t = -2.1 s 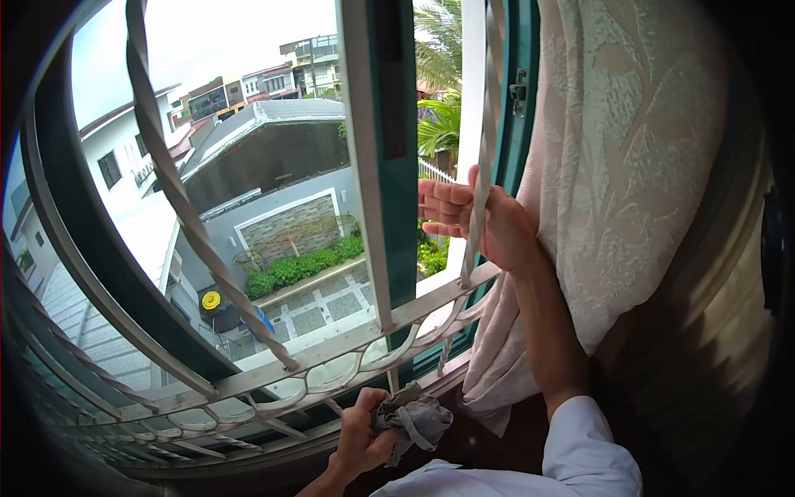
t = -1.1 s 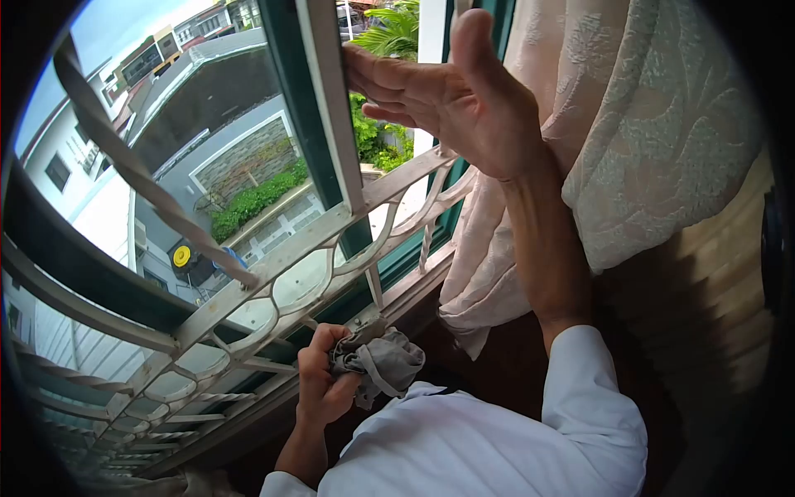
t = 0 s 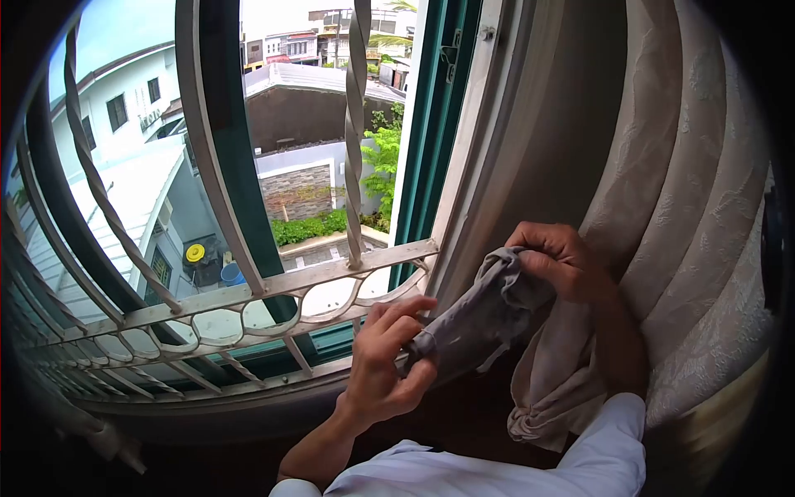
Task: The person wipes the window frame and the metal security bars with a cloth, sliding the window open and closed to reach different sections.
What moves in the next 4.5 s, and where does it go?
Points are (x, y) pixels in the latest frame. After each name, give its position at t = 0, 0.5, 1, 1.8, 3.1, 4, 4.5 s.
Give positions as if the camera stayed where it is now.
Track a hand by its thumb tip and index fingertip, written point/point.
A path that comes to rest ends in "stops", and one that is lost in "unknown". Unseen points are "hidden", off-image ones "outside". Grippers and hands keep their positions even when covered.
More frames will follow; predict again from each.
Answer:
gray cleaning cloth: (484, 308) (437, 329) (298, 337) (315, 209) (310, 413) outside hidden
green-framed sliding window panel: (149, 174) (149, 174) (149, 174) (126, 149) (203, 221) (143, 125) (143, 125)
left hand: (426, 352)/(427, 331) (450, 348)/(434, 322) (304, 340)/(264, 334) (314, 217)/(227, 153) (288, 403)/(278, 385) outside unknown
right hand: (519, 258)/(508, 261) (447, 299)/(441, 280) (363, 115)/(342, 114) (257, 132)/(251, 143) (311, 149)/(304, 142) outside unknown

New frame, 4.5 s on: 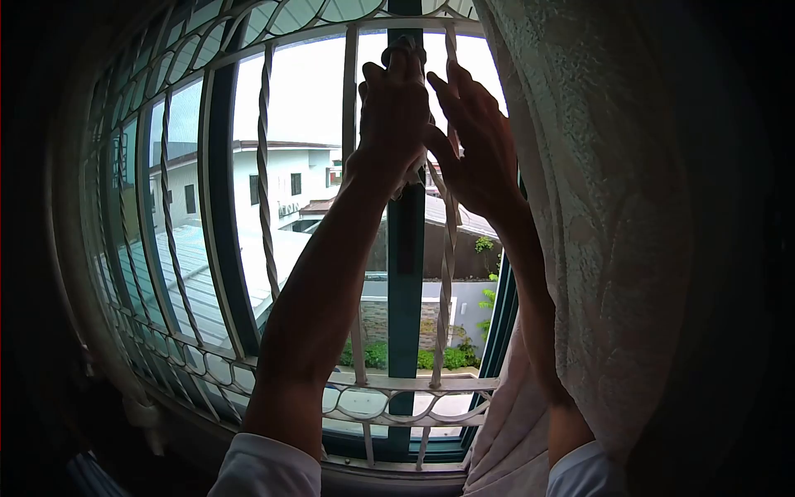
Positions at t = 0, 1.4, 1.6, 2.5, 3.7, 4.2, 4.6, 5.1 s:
gray cleaning cloth: (404, 56) (414, 275) (385, 291) (378, 478) (415, 302) (407, 302) (412, 323) (410, 400)
left hand: (418, 108)/(413, 66) (406, 324)/(422, 282) (384, 343)/(384, 296) (361, 433)/(370, 448) (416, 321)/(414, 301) (413, 318)/(409, 296) (412, 333)/(418, 316) (418, 413)/(408, 401)
right hand: (424, 121)/(433, 71) (498, 166)/(417, 197) (466, 200)/(449, 211) (414, 454)/(406, 449) (426, 289)/(415, 290) (438, 286)/(420, 294) (440, 283)/(418, 295) (438, 290)/(417, 299)

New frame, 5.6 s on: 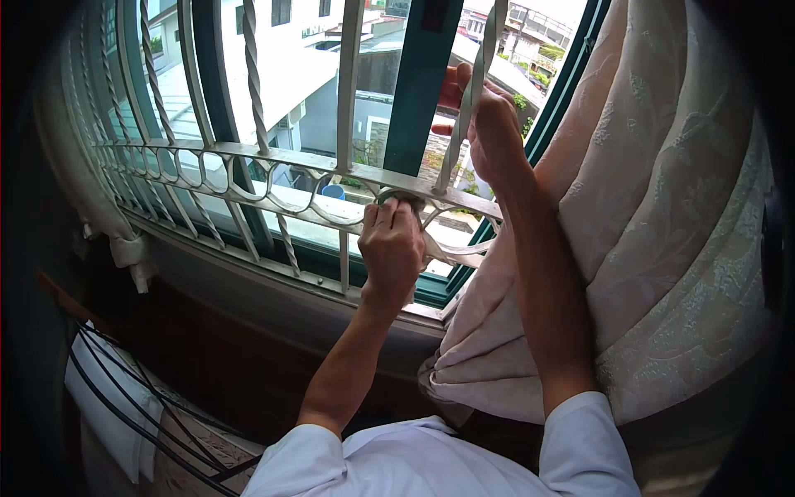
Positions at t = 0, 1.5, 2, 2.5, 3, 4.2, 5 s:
gray cleaning cloth: (400, 200) (392, 196) (399, 205) (405, 166) (397, 186) (408, 208) (372, 279)
left hand: (409, 207)/(408, 201) (405, 193)/(400, 186) (413, 230)/(421, 196) (451, 219)/(410, 173) (440, 220)/(408, 191) (407, 233)/(396, 207) (376, 282)/(357, 274)

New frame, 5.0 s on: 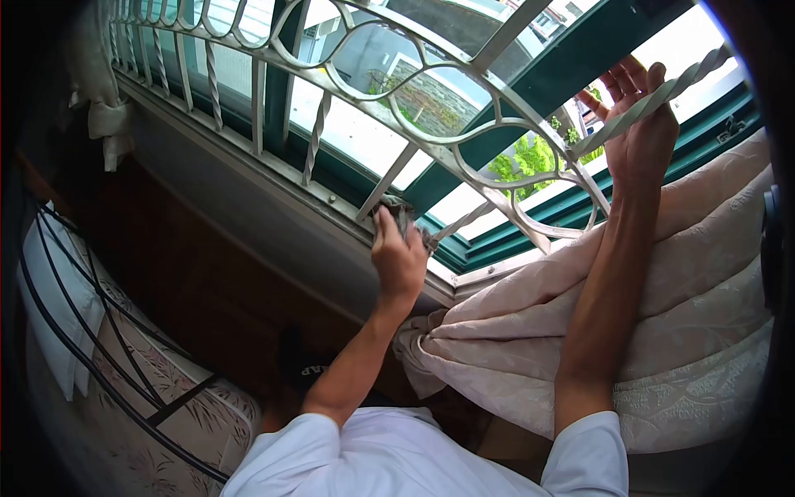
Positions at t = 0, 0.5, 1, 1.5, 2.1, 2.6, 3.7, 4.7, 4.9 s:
gray cleaning cloth: (402, 217) (400, 214) (422, 207) (401, 214) (572, 181) (647, 10) hidden hidden hidden
left hand: (407, 222)/(385, 205) (413, 211)/(404, 211) (433, 202)/(427, 197) (403, 203)/(398, 210) (572, 134)/(579, 100) (648, 44)/(661, 21) unknown

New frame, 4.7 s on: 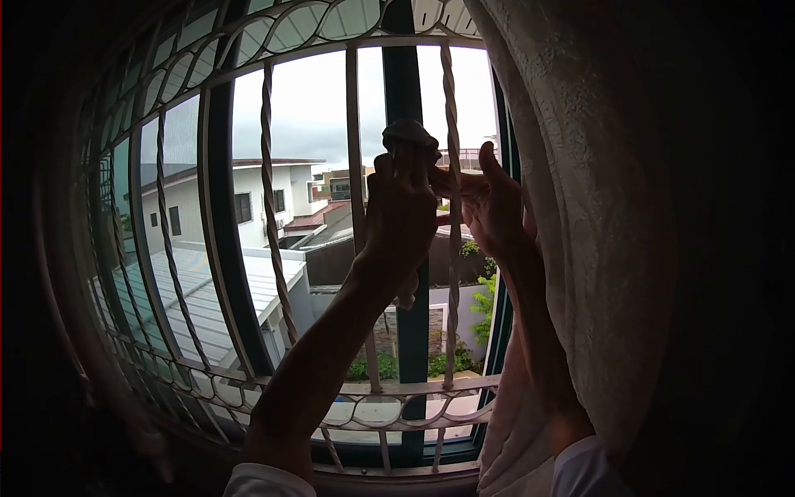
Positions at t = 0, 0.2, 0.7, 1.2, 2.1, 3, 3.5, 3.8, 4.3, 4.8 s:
gray cleaning cloth: (409, 139) (411, 67) (423, 135) (307, 426) (327, 496) (345, 439) (398, 159) (412, 123) (409, 252) (412, 240)
left hand: (429, 197)/(414, 169) (432, 108)/(421, 66) (413, 178)/(433, 135) (286, 425)/(298, 403) (315, 475)/(319, 475) (339, 457)/(333, 425) (377, 293)/(371, 265) (379, 255)/(371, 230) (386, 238)/(382, 218) (394, 220)/(374, 202)
right hand: (492, 145)/(431, 172) (490, 146)/(428, 171) (494, 143)/(430, 172) (318, 413)/(322, 370) (341, 496)/(343, 495) (359, 441)/(330, 412) (381, 199)/(409, 144) (402, 50)/(409, 20) (419, 188)/(411, 178) (439, 211)/(431, 198)

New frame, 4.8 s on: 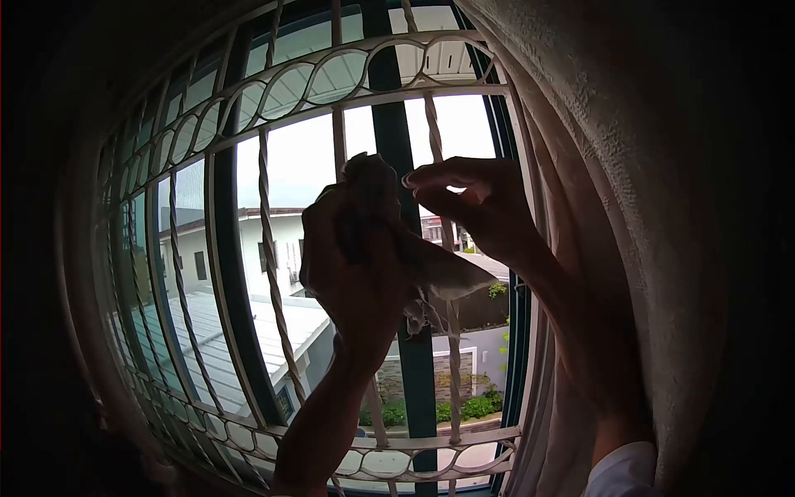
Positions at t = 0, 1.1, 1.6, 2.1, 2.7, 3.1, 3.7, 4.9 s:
gray cleaning cloth: (391, 224) (384, 22) (385, 29) (383, 31) (383, 31) (385, 31) (385, 30) (395, 85)
left hand: (370, 203)/(348, 184) (392, 20)/(395, 6) (384, 22)/(378, 16) (391, 9)/(389, 5) (394, 7)/outside (393, 6)/(387, 0) (380, 21)/(380, 20) (429, 124)/(417, 98)
right hand: (418, 191)/(410, 181) (416, 206)/(412, 216) (416, 211)/(412, 225) (422, 216)/(418, 236) (422, 215)/(421, 234) (422, 217)/(417, 235) (426, 222)/(416, 236) (418, 215)/(408, 220)

